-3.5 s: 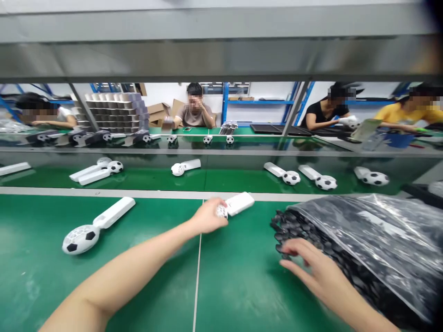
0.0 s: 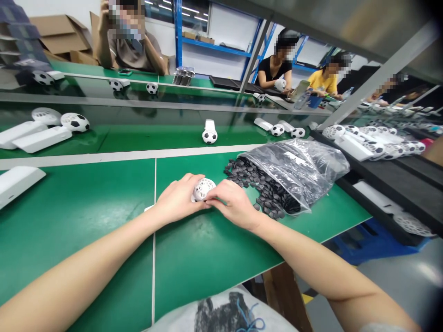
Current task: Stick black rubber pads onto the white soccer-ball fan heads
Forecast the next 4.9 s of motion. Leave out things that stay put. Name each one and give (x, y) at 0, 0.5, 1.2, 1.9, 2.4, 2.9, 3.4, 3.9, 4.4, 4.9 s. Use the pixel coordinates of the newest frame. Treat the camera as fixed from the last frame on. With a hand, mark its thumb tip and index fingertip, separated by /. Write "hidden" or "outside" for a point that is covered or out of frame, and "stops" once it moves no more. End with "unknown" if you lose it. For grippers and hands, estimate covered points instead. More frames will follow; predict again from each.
white soccer-ball handheld fan: (195, 194) (198, 193) (197, 191) (191, 189) (190, 189) (190, 188) (200, 186) stops
black rubber pad: (206, 200) (206, 199) (201, 199) (193, 199) (192, 198) (192, 197) hidden hidden hidden hidden
black rubber pad: hidden hidden (228, 186) (217, 194) (208, 201) (206, 198) (198, 207) (195, 205) stops
black rubber pad: hidden hidden hidden hidden hidden hidden (232, 187) (228, 190) (223, 194) (216, 199)
left hand: (211, 204)/(205, 179) (212, 201)/(207, 183) (194, 198)/(206, 178) (186, 197)/(207, 180) (211, 207)/(206, 180) (209, 204)/(206, 183) (205, 215)/(210, 188) (200, 213)/(214, 190) (206, 213)/(214, 190) (201, 212)/(214, 191)
right hand: (208, 200)/(208, 198) (208, 200)/(207, 180) (230, 188)/(229, 186) (222, 196)/(215, 195) (213, 200)/(210, 201) (206, 201)/(212, 197) (238, 186)/(237, 185) (226, 192)/(231, 189) (230, 187)/(227, 187) (222, 198)/(218, 199)

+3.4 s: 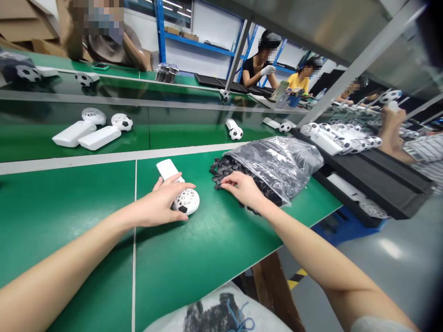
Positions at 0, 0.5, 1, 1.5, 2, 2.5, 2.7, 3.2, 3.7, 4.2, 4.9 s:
white soccer-ball handheld fan: (179, 188) (183, 189) (183, 189) (181, 189) (180, 188) (180, 187) (180, 185) (188, 186) (181, 183) (183, 184) (184, 180)
black rubber pad: (218, 186) (213, 190) (208, 194) (200, 200) (195, 203) (190, 204) (189, 205) (192, 207) (172, 202) (171, 200) hidden
black rubber pad: hidden hidden hidden hidden hidden hidden hidden (232, 193) (221, 195) (185, 197) (184, 196)
left hand: (190, 217)/(195, 189) (185, 216)/(198, 191) (191, 216)/(199, 191) (185, 215)/(199, 192) (190, 216)/(198, 192) (192, 211)/(197, 191) (190, 211)/(197, 194) (195, 213)/(199, 198) (175, 210)/(185, 185) (183, 208)/(185, 187) (184, 200)/(185, 191)
right hand: (224, 185)/(223, 184) (212, 191)/(217, 188) (216, 186)/(213, 187) (206, 199)/(202, 200) (199, 202)/(197, 203) (192, 205)/(196, 204) (189, 207)/(197, 203) (234, 194)/(233, 191) (226, 195)/(222, 197) (189, 198)/(188, 198) (184, 197)/(188, 196)

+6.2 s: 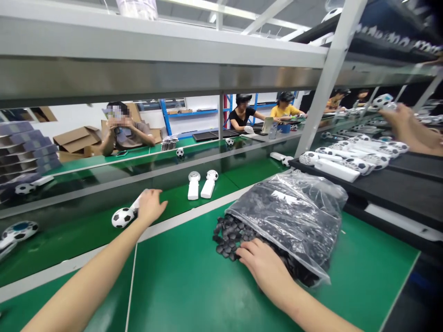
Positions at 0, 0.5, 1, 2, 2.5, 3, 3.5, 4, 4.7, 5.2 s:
white soccer-ball handheld fan: (194, 184) (200, 185) (168, 280) (186, 285) (186, 286) (181, 278) (184, 278) (181, 277) (188, 269) (188, 264)
black rubber pad: hidden hidden (238, 262) (190, 300) (192, 307) (179, 305) (179, 305) hidden hidden hidden
black rubber pad: hidden hidden hidden hidden (234, 260) (199, 301) (195, 301) (189, 313) (174, 313) (170, 306)
black rubber pad: hidden hidden hidden hidden hidden hidden hidden hidden (217, 268) (199, 301)
left hand: (167, 201)/(163, 193) (201, 190)/(194, 183) (143, 325)/(148, 273) (194, 306)/(191, 262) (181, 308)/(195, 264) (191, 318)/(193, 267) (198, 309)/(194, 279) (190, 327)/(196, 276) (178, 326)/(199, 281) (176, 319)/(194, 276)
right hand: (242, 257)/(238, 255) (248, 257)/(245, 257) (241, 263)/(238, 265) (192, 302)/(198, 286) (238, 264)/(238, 259) (202, 302)/(201, 301) (195, 304)/(200, 291) (210, 243)/(212, 242) (217, 267)/(214, 267) (203, 300)/(199, 301)

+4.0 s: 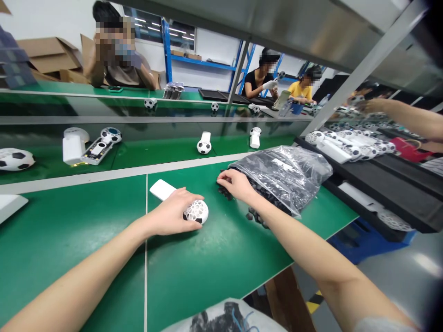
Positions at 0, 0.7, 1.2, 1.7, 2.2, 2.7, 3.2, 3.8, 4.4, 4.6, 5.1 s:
white soccer-ball handheld fan: (186, 205) (191, 200) (190, 199) (189, 197) (192, 199) (189, 201) (187, 200) (185, 198) (199, 154) (214, 144) (214, 144)
white soccer-ball handheld fan: (75, 146) (75, 146) (75, 146) (75, 146) (75, 146) (75, 146) (75, 146) (75, 146) (75, 146) (163, 135) (171, 140)
black rubber pad: (199, 220) (188, 219) (184, 215) (185, 214) hidden hidden hidden hidden hidden hidden hidden
black rubber pad: hidden (219, 201) (208, 214) (198, 214) (200, 217) (194, 219) (175, 211) hidden hidden hidden hidden
black rubber pad: hidden hidden hidden hidden hidden hidden (196, 204) (187, 207) hidden hidden hidden
left hand: (201, 226)/(205, 201) (191, 225)/(207, 204) (189, 222)/(204, 201) (200, 222)/(204, 203) (197, 222)/(205, 206) (191, 227)/(203, 207) (176, 218)/(191, 193) (189, 213)/(189, 200) (194, 169)/(190, 157) (181, 134)/(172, 129) (179, 148)/(168, 133)
right hand: (216, 183)/(217, 184) (221, 200)/(217, 200) (212, 214)/(208, 214) (202, 214)/(202, 214) (212, 183)/(211, 183) (220, 179)/(217, 181) (199, 204)/(197, 205) (188, 211)/(192, 207) (210, 202)/(213, 200) (234, 205)/(234, 203) (242, 188)/(238, 189)

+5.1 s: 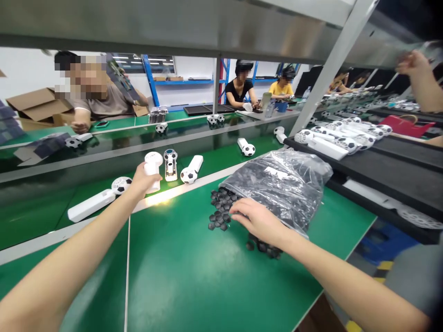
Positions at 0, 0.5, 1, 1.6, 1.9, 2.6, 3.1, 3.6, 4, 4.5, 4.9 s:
white soccer-ball handheld fan: (152, 171) (151, 273) (133, 318) outside outside (126, 327) (136, 292) (136, 284) (138, 283) (119, 306) (113, 308)
black rubber pad: hidden hidden (205, 219) (187, 269) (181, 264) (184, 258) (172, 259) stops
black rubber pad: hidden hidden hidden hidden hidden hidden (211, 226) (214, 230) (201, 225) (188, 251) (184, 254)
left hand: (162, 177)/(148, 163) (141, 300)/(158, 242) (180, 265)/(181, 225) (183, 265)/(184, 225) (190, 270)/(184, 228) (188, 261)/(186, 232) (164, 255)/(182, 227) (159, 252)/(184, 227) (158, 253)/(184, 227) (186, 272)/(183, 226) (188, 262)/(182, 228)
right hand: (233, 215)/(230, 216) (211, 206)/(212, 206) (206, 219)/(201, 217) (193, 270)/(188, 271) (185, 266)/(186, 267) (185, 262)/(190, 238) (213, 223)/(212, 223) (214, 230)/(213, 225) (214, 228)/(210, 227) (191, 254)/(188, 254) (186, 256)/(188, 248)

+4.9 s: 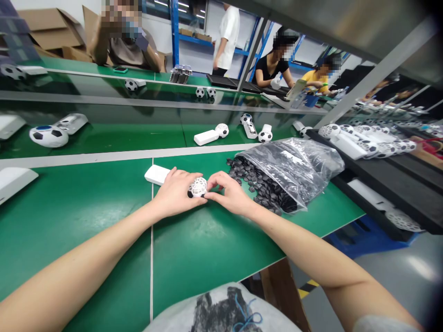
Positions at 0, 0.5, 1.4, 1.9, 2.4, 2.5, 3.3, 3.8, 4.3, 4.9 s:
white soccer-ball handheld fan: (187, 184) (188, 185) (189, 183) (191, 183) (192, 184) (193, 184) (194, 181) (198, 185) (201, 187) (202, 187)
black rubber pad: (204, 195) (203, 195) (196, 200) (193, 200) (189, 201) (188, 200) hidden hidden hidden hidden
black rubber pad: hidden hidden (216, 182) (211, 184) (212, 186) (209, 192) (203, 198) (203, 204) (186, 199) (185, 200)
black rubber pad: hidden hidden hidden hidden hidden hidden hidden (236, 181) (228, 185) (209, 194)
left hand: (207, 200)/(203, 177) (207, 200)/(204, 178) (205, 206)/(206, 180) (201, 207)/(207, 183) (193, 207)/(209, 185) (194, 208)/(210, 186) (204, 202)/(208, 191) (206, 212)/(210, 193) (188, 204)/(203, 186) (185, 204)/(204, 187)
right hand: (206, 195)/(208, 190) (206, 197)/(203, 181) (216, 183)/(218, 182) (214, 185)/(212, 182) (214, 186)/(211, 185) (212, 193)/(210, 192) (202, 199)/(210, 197) (237, 182)/(239, 181) (232, 187)/(227, 185) (215, 196)/(208, 196)

